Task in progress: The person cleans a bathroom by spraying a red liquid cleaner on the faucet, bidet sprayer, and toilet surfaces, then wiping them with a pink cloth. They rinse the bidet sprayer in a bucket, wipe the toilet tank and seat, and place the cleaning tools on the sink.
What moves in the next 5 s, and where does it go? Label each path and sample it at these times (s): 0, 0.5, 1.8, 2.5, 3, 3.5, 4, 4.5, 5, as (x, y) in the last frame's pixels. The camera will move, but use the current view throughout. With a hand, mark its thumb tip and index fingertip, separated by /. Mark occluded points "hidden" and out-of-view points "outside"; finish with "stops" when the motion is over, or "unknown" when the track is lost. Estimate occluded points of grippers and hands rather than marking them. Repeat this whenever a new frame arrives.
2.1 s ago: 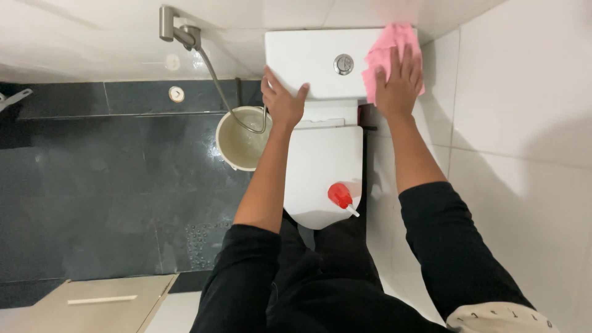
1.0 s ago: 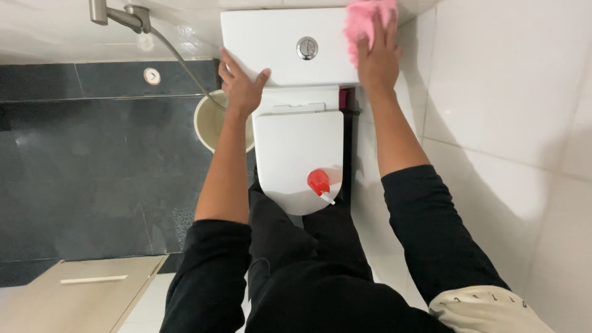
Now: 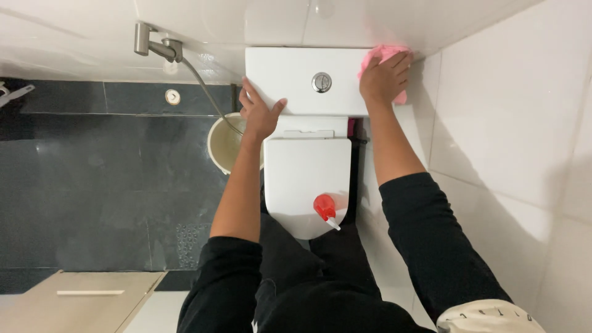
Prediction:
pink cloth: (388, 65) (308, 69) (347, 124) (344, 82) (334, 84) (386, 93) (385, 78) (356, 78) (302, 72)
left hand: (284, 100)/(241, 79) (288, 107)/(255, 84) (241, 144)/(233, 129) (246, 82)/(231, 80) (246, 82)/(235, 84) (249, 82)/(237, 85) (251, 85)/(238, 88) (251, 85)/(237, 88) (248, 88)/(250, 85)
right hand: (377, 53)/(404, 51) (274, 69)/(312, 53) (344, 135)/(338, 125) (319, 114)/(329, 88) (314, 98)/(324, 74) (380, 92)/(390, 92) (370, 75)/(402, 68) (333, 92)/(348, 71) (269, 79)/(296, 57)

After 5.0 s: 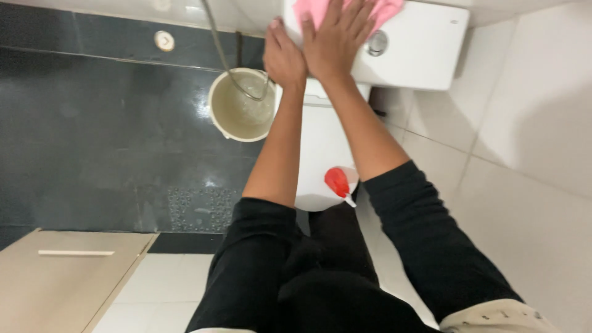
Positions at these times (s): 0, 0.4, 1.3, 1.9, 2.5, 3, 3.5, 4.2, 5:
pink cloth: (350, 13) (312, 5) (299, 7) outside (279, 26) (286, 29) (315, 7) (372, 94) (440, 27)
left hand: (278, 27)/(277, 24) (274, 41)/(266, 28) (305, 30)/(289, 7) (292, 11)/(299, 5) (284, 39)/(286, 36) (294, 40)/(294, 36) (304, 31)/(304, 15) (297, 94)/(302, 79) (283, 4)/outside
right hand: (308, 17)/outside (277, 30)/outside (337, 15)/outside (339, 15)/outside (342, 15)/outside (341, 13)/outside (360, 8)/outside (390, 78)/(375, 51) (431, 24)/(467, 12)

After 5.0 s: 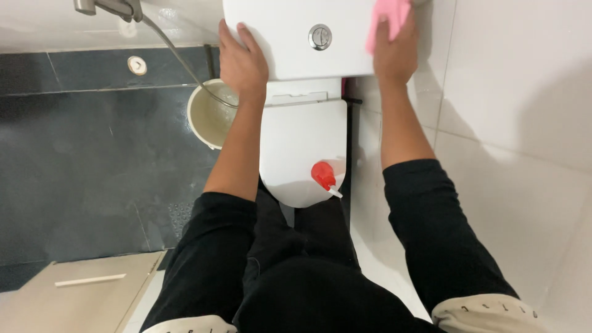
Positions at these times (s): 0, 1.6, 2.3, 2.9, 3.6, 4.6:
pink cloth: (388, 20) (367, 100) (326, 166) (327, 164) (312, 159) (279, 161)
red spray bottle: (325, 177) (325, 177) (325, 177) (354, 177) (336, 169) (326, 155)
right hand: (379, 19)/(410, 3) (384, 108)/(374, 95) (357, 183)/(387, 169) (358, 169)/(362, 152) (347, 151)/(349, 134) (323, 122)/(324, 123)

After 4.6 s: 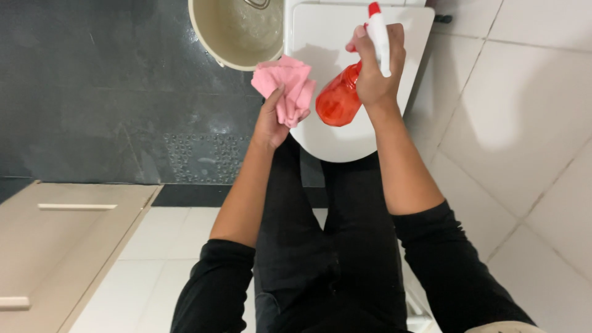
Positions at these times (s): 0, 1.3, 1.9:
pink cloth: (285, 87) (315, 91) (313, 90)
red spray bottle: (350, 85) (402, 85) (388, 102)
left hand: (280, 85)/(297, 81) (317, 102)/(318, 87) (315, 101)/(318, 87)
right hand: (360, 28)/(359, 32) (373, 69)/(402, 48) (364, 72)/(379, 57)

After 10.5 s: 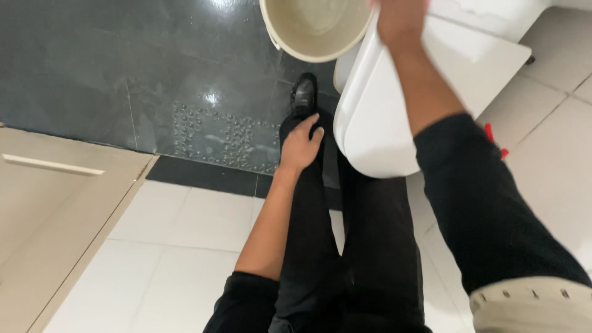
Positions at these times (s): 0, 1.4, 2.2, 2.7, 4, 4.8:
pink cloth: hidden (385, 154) (370, 182) (360, 171) (378, 153) (378, 163)
red spray bottle: (493, 139) (493, 139) (435, 190) (426, 173) (468, 191) (471, 188)
left hand: (320, 129)/(315, 114) (382, 145)/(375, 140) (379, 173)/(384, 148) (364, 164)/(365, 145) (387, 141)/(353, 118) (385, 157)/(366, 130)

